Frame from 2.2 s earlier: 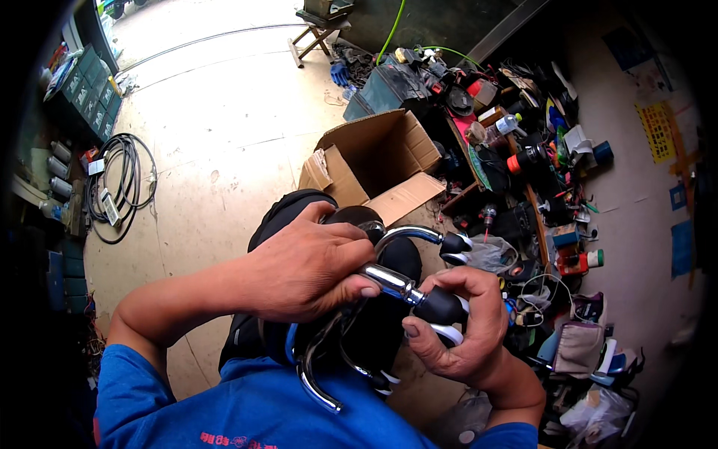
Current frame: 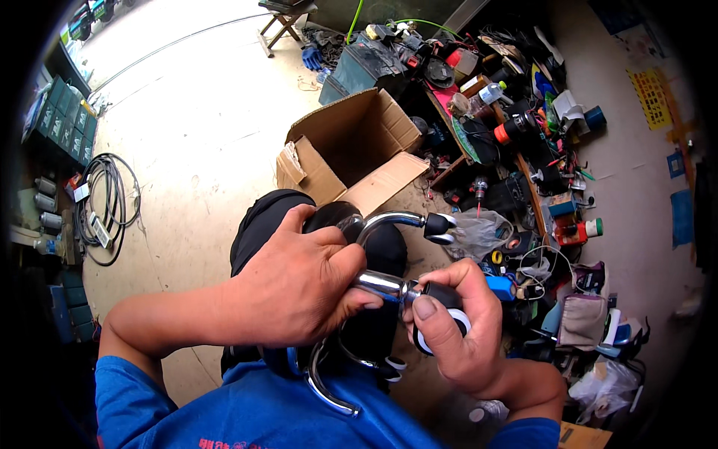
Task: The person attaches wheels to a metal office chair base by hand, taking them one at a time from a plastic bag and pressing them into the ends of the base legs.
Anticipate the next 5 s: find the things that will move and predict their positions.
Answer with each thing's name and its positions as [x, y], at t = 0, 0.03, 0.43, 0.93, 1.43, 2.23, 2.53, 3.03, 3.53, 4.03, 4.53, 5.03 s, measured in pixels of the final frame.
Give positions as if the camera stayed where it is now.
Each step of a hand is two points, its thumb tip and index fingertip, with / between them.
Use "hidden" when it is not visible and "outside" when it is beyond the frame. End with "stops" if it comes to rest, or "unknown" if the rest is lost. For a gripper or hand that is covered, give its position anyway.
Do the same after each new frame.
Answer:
chrome office chair base: [365, 281] [364, 279] [361, 288] [365, 285] [366, 290] [372, 294] [369, 296] [374, 312] [378, 314] [383, 312] [381, 315] [370, 316]
black and white caster wheel: [440, 312] [441, 310] [443, 309] [444, 307] [435, 312] [450, 324] [459, 319] [456, 333] [458, 335] [454, 338] [463, 327] [449, 344]
left hand: [370, 304]/[347, 277] [370, 302]/[346, 276] [369, 314]/[343, 289] [375, 310]/[340, 283] [367, 316]/[346, 282] [378, 318]/[356, 287] [365, 315]/[361, 295] [375, 330]/[360, 303] [379, 335]/[362, 307] [386, 333]/[368, 306] [384, 337]/[361, 313] [374, 340]/[353, 314]
right hand: [407, 310]/[424, 288] [405, 309]/[425, 285] [417, 314]/[422, 311] [399, 320]/[427, 285] [391, 326]/[420, 280] [409, 343]/[438, 282] [414, 334]/[441, 291] [409, 348]/[441, 304] [409, 348]/[442, 306] [419, 341]/[438, 305] [445, 325]/[431, 317] [423, 352]/[433, 318]

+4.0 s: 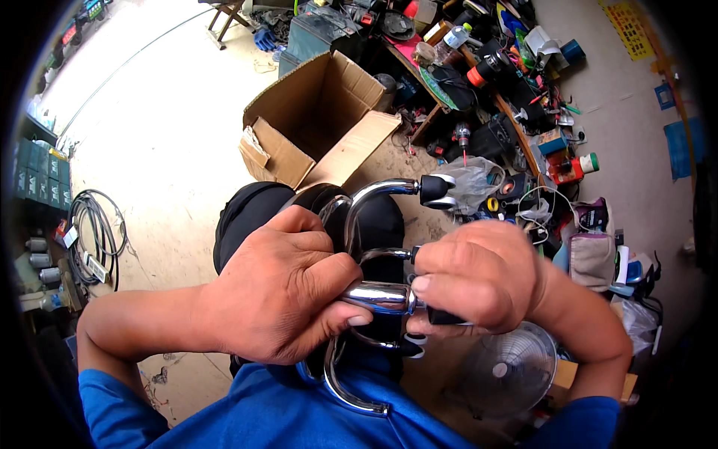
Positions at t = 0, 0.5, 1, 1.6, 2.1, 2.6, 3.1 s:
chrome office chair base: [359, 294] [357, 298] [345, 301] [343, 307] [343, 318] [347, 302] [352, 321]
black and white caster wheel: [447, 314] [454, 300] [441, 323] [441, 320] [434, 329] [432, 312] [436, 335]
left hand: [366, 318]/[342, 290] [364, 324]/[335, 299] [354, 329]/[327, 301] [350, 335]/[334, 297] [352, 338]/[321, 314] [360, 330]/[328, 301] [364, 344]/[337, 315]
right hand: [408, 321]/[417, 281] [435, 298]/[409, 297] [411, 336]/[415, 296] [398, 355]/[412, 290] [392, 349]/[400, 292] [388, 340]/[386, 270] [400, 359]/[407, 302]

